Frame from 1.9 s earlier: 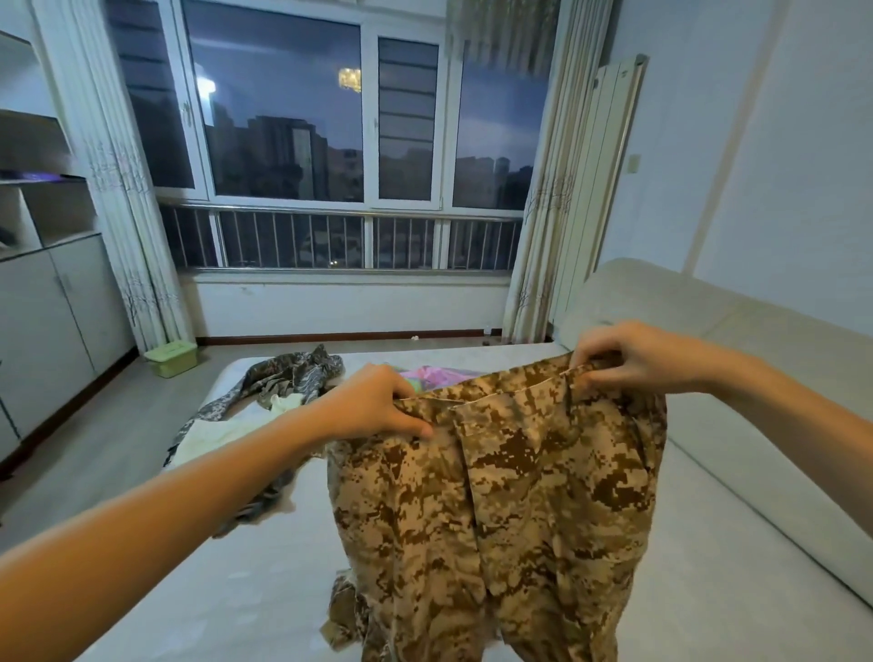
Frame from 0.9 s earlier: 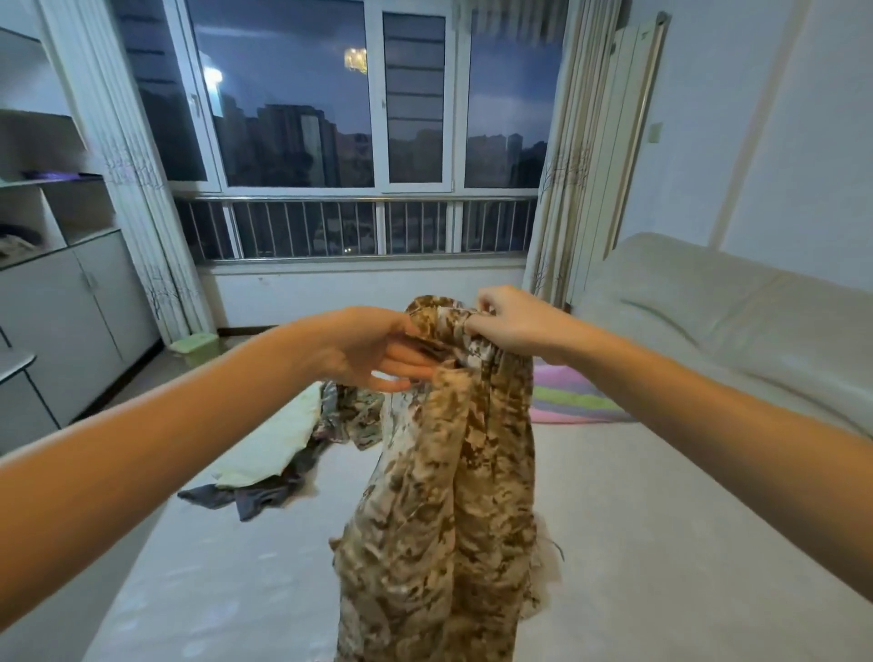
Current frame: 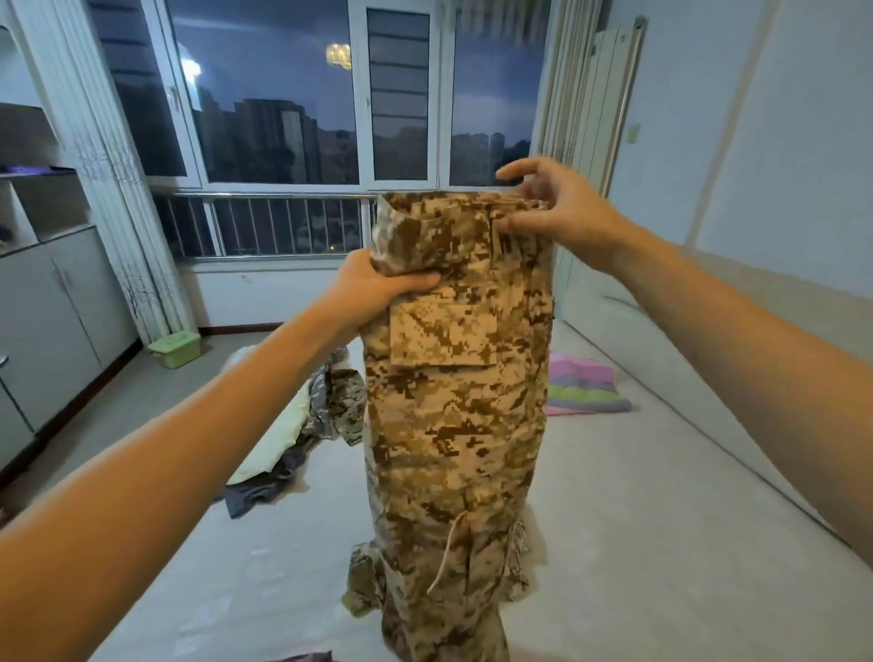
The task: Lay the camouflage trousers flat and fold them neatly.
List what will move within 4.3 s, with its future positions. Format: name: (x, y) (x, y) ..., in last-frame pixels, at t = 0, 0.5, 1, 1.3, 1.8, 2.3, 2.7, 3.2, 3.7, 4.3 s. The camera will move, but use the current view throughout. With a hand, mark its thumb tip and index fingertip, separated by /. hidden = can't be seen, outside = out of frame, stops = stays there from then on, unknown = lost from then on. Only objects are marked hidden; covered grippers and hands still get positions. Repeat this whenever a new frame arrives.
desert camouflage trousers: (453, 430) (454, 438) (435, 473) (436, 509) (427, 561) (417, 583) (421, 591) (443, 617) (442, 620) (430, 593)
left hand: (444, 279)/(422, 260) (421, 315)/(414, 304) (422, 354)/(417, 345) (401, 447)/(392, 427) (395, 517)/(378, 513) (386, 633)/(385, 649) (416, 650)/(407, 651) outside outside outside
right hand: (489, 227)/(487, 186) (486, 276)/(492, 266) (490, 434)/(487, 416) (480, 444)/(484, 430) (471, 507)/(483, 501) outside (436, 649)/(447, 657) outside outside (456, 650)/(453, 650)

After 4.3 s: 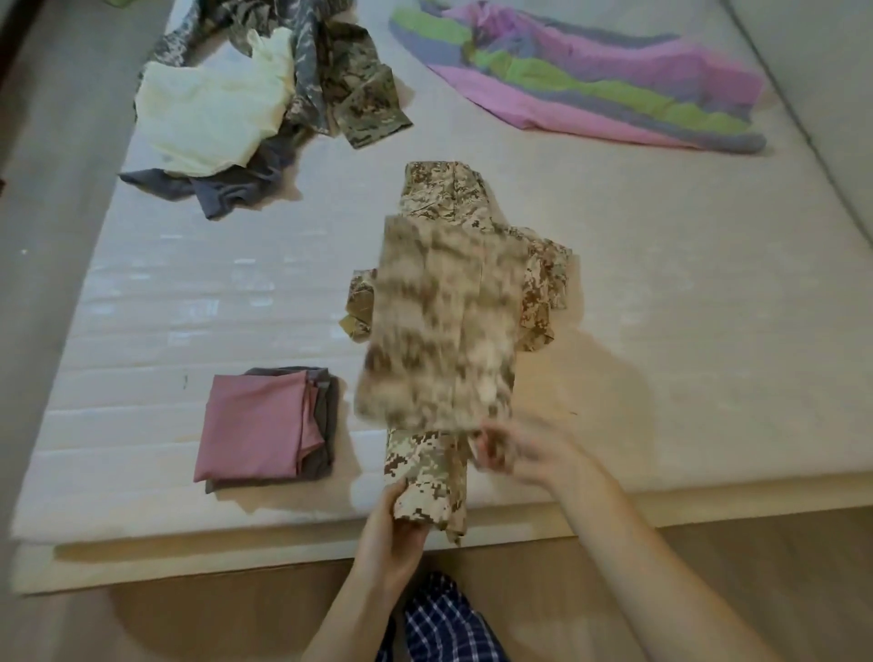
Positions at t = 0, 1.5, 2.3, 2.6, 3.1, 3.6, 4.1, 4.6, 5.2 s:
left hand: (408, 482)/(423, 471) (379, 489)/(386, 474) (375, 533)/(372, 519) (404, 411)/(386, 403) (457, 406)/(462, 408) (417, 481)/(410, 472) (435, 346)/(437, 360) (410, 420)/(398, 410) (411, 492)/(389, 475)
right hand: (463, 428)/(459, 423) (502, 534)/(491, 475) (501, 523)/(498, 522) (472, 397)/(494, 392) (497, 419)/(502, 418) (486, 453)/(496, 445) (505, 388)/(496, 388) (514, 460)/(513, 450) (495, 498)/(496, 495)

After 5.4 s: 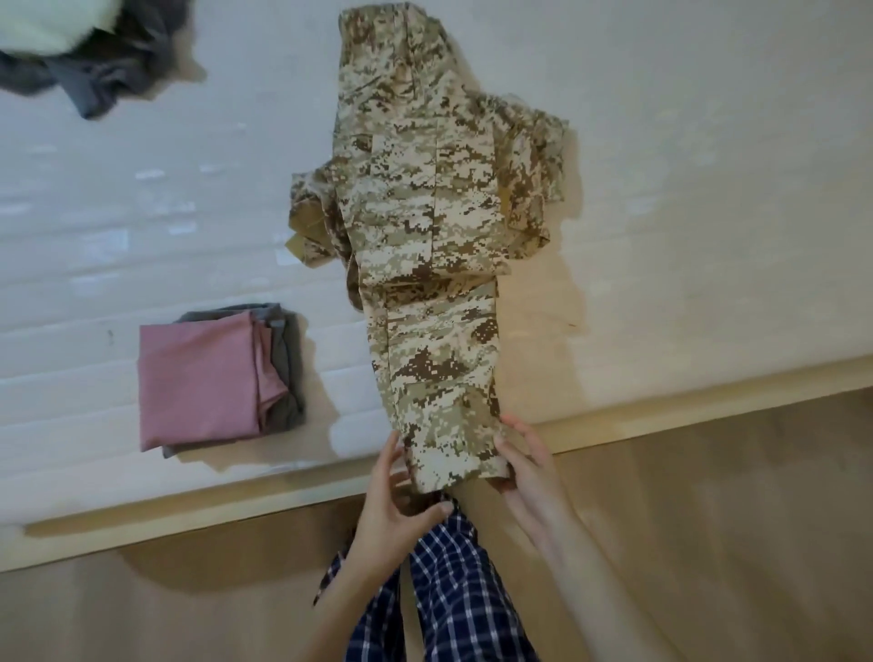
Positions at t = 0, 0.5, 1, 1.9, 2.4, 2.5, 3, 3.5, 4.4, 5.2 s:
desert camouflage trousers: (426, 246) (417, 242) (421, 238) (420, 245) (421, 242) (421, 242) (422, 267) (421, 251) (418, 241) (417, 263)
left hand: (456, 509)/(402, 431) (396, 465)/(401, 427) (365, 474)/(374, 442) (359, 497)/(379, 433) (397, 481)/(393, 452) (384, 435)/(369, 419) (384, 363)/(392, 379) (378, 403)/(365, 393) (378, 218)/(383, 211) (371, 403)/(355, 388)
right hand: (490, 440)/(490, 420) (456, 480)/(470, 418) (528, 441)/(493, 371) (518, 459)/(494, 408) (513, 471)/(516, 457) (496, 417)/(505, 406) (455, 382)/(464, 374) (473, 407)/(485, 397) (474, 222)/(492, 184) (461, 405)/(471, 387)

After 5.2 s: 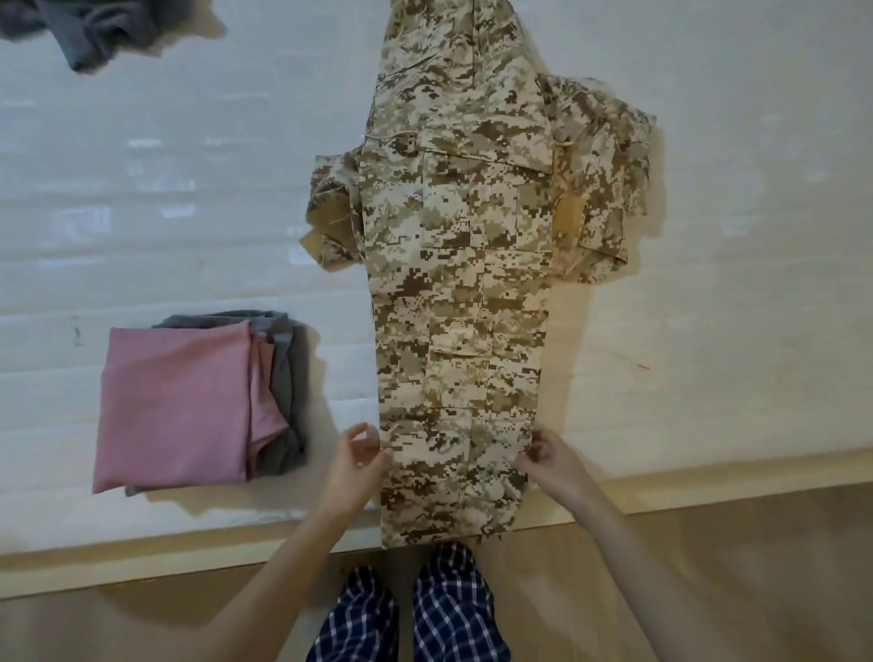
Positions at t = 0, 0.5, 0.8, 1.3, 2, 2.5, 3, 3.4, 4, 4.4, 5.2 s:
desert camouflage trousers: (458, 273) (465, 293) (470, 291) hidden hidden hidden hidden hidden hidden hidden (430, 228)
left hand: (391, 448)/(371, 424) (440, 490)/(444, 502) (449, 532)/(433, 520) unknown
right hand: (504, 459)/(517, 436) (500, 523)/(502, 504) (545, 524)/(546, 511) unknown

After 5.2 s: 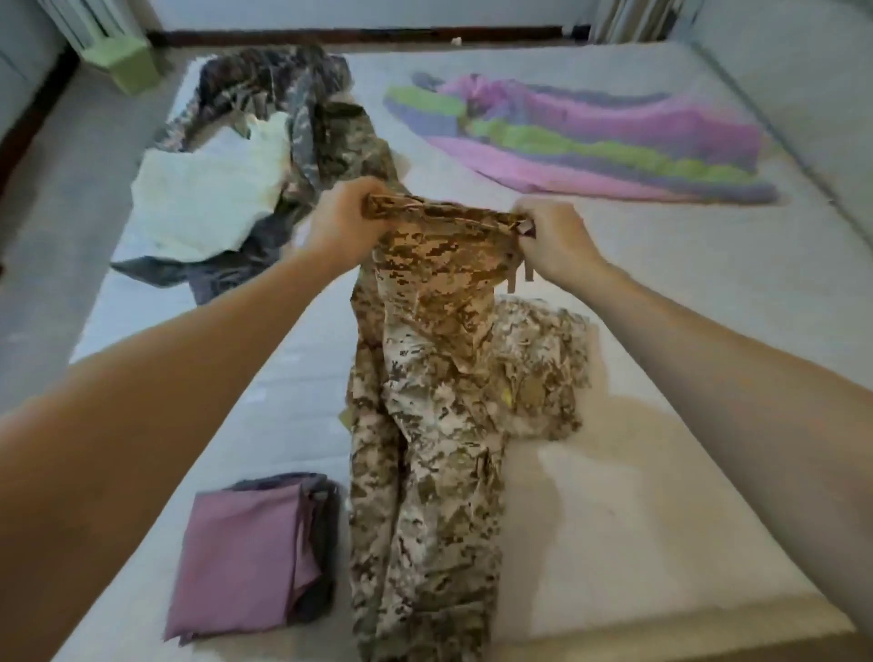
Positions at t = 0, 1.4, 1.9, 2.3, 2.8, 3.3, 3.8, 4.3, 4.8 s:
desert camouflage trousers: (430, 430) (424, 433) (406, 438) (409, 445) (412, 477) (417, 490) (437, 484) (500, 455) (565, 508)
left hand: (395, 221)/(394, 213) (417, 503)/(397, 494) (347, 518)/(350, 525) (357, 577)/(341, 579) (376, 645)/(357, 634) (376, 596)/(410, 586) (400, 612)/(427, 596) (418, 435)/(392, 438) (462, 494)/(466, 488)
right hand: (536, 232)/(516, 231) (476, 532)/(489, 526) (429, 584)/(436, 566) (414, 620)/(433, 602) (415, 643)/(428, 613) (482, 648)/outside (519, 592)/(503, 597) (587, 519)/(625, 435) (781, 615)/(774, 582)

